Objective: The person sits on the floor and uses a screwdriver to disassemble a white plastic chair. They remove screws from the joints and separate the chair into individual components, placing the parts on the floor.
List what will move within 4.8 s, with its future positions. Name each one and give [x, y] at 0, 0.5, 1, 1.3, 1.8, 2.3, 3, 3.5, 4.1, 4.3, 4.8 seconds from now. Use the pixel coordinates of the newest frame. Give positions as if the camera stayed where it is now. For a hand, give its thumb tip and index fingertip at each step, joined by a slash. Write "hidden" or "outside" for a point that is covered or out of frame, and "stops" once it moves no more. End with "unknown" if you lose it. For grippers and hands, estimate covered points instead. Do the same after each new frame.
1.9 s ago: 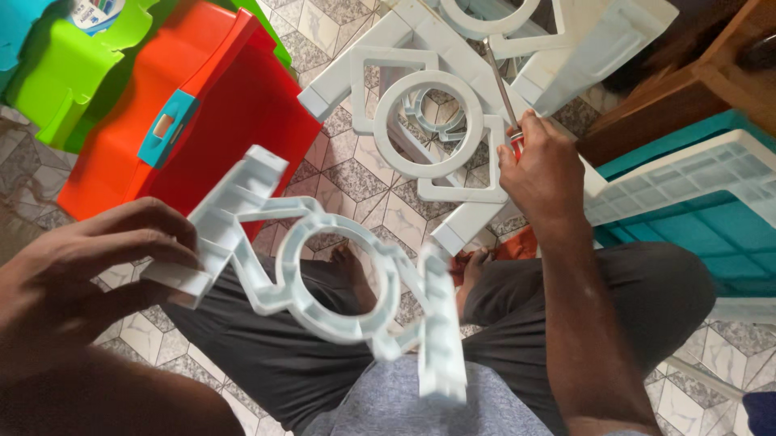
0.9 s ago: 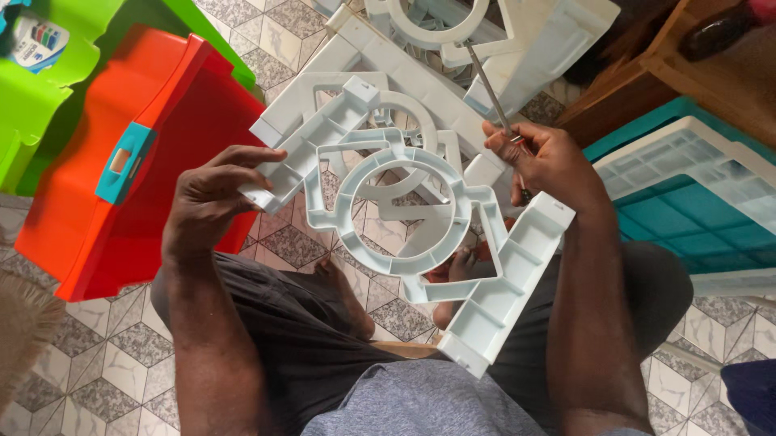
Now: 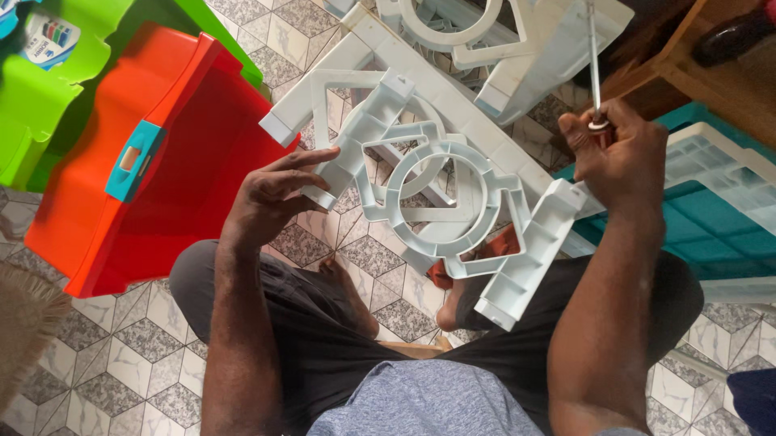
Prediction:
red-handled screwdriver: [598, 103] [403, 212] [395, 207] [420, 197] [537, 199] [646, 248] [593, 287] [549, 296] [538, 307] [536, 311] [534, 320]
white plastic side panel with ring: [443, 199] [450, 183] [460, 171] [480, 162] [634, 163] [703, 229] [627, 284] [582, 309] [563, 302] [556, 304] [548, 311]
white plastic frame with attached ring panel: [412, 97] [412, 97] [412, 97] [427, 89] [392, 89] [436, 117] [444, 112] [447, 111] [440, 112] stops
left hand: [326, 208]/[330, 189] [333, 210]/[338, 186] [331, 205]/[307, 134] [363, 211]/[323, 147] [394, 214]/[384, 182] [395, 200]/[389, 171] [393, 197]/[387, 170] [393, 196]/[387, 168] [392, 195]/[384, 169] [388, 196]/[382, 168] [382, 196]/[378, 169]
right hand: [554, 123]/[573, 133] [405, 254]/[426, 217] [414, 228]/[431, 214] [439, 225]/[455, 206] [547, 235]/[571, 202] [628, 273]/[650, 258] [576, 300]/[589, 302] [536, 305]/[550, 308] [533, 320]/[540, 320] [534, 331]/[538, 326] [541, 338]/[539, 331]

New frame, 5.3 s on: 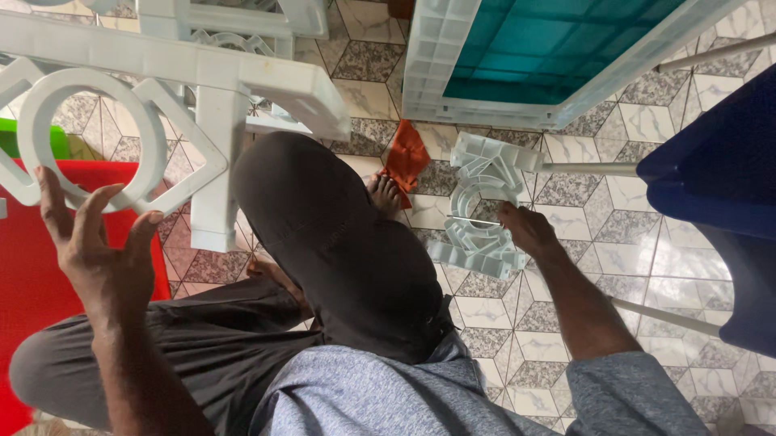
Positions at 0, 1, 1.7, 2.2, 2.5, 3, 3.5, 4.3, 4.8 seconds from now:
red-handled screwdriver: [491, 223] [499, 225] [419, 101] [170, 84] [189, 94] [192, 79] [194, 93] [209, 129] [187, 109]
white plastic side panel with ring: [485, 206] [489, 211] [449, 231] hidden hidden hidden hidden hidden hidden
white plastic frame with attached ring panel: [119, 103] [118, 111] [87, 134] [58, 152] [55, 152] [73, 157] [79, 179] [60, 239] [63, 257]
left hand: [159, 221]/[124, 203] [154, 225]/[124, 211] [165, 228]/[118, 204] [161, 245]/[105, 219] [167, 246]/[88, 219] [51, 251]/outside [38, 267]/[52, 254] outside [123, 317]/[109, 304]
right hand: [516, 226]/[501, 218] [518, 229]/[508, 218] [405, 113]/[413, 106] [196, 112]/[191, 83] [199, 118]/[169, 73] [207, 114]/[190, 68] [208, 135]/[196, 94] [215, 173]/[218, 154] [160, 141]/[178, 132]

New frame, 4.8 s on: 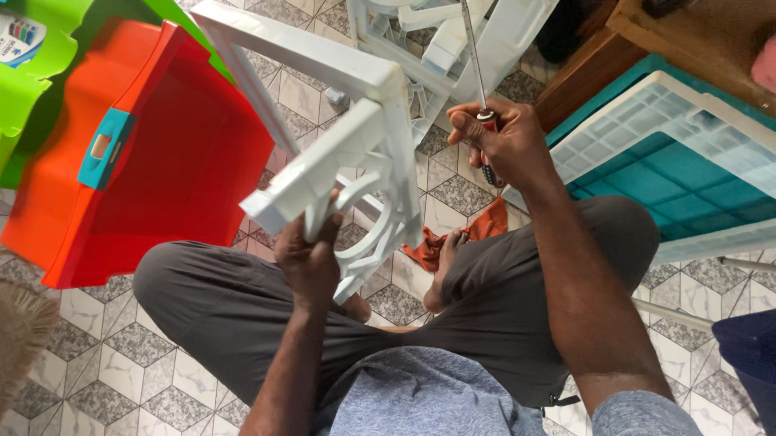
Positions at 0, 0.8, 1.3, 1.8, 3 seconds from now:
red-handled screwdriver: [484, 107] [445, 122] [435, 138] [441, 161] [447, 178]
white plastic frame with attached ring panel: [333, 151] [359, 136] [355, 139] [354, 139] [333, 138]
left hand: [336, 214]/[332, 200] [388, 258]/[385, 226] [332, 184]/[327, 174] [333, 101]/[338, 108] [366, 143]/[346, 128]
right hand: [456, 116]/[453, 116] [418, 146]/[437, 131] [415, 163]/[437, 146] [415, 181]/[432, 173] [430, 200]/[431, 189]

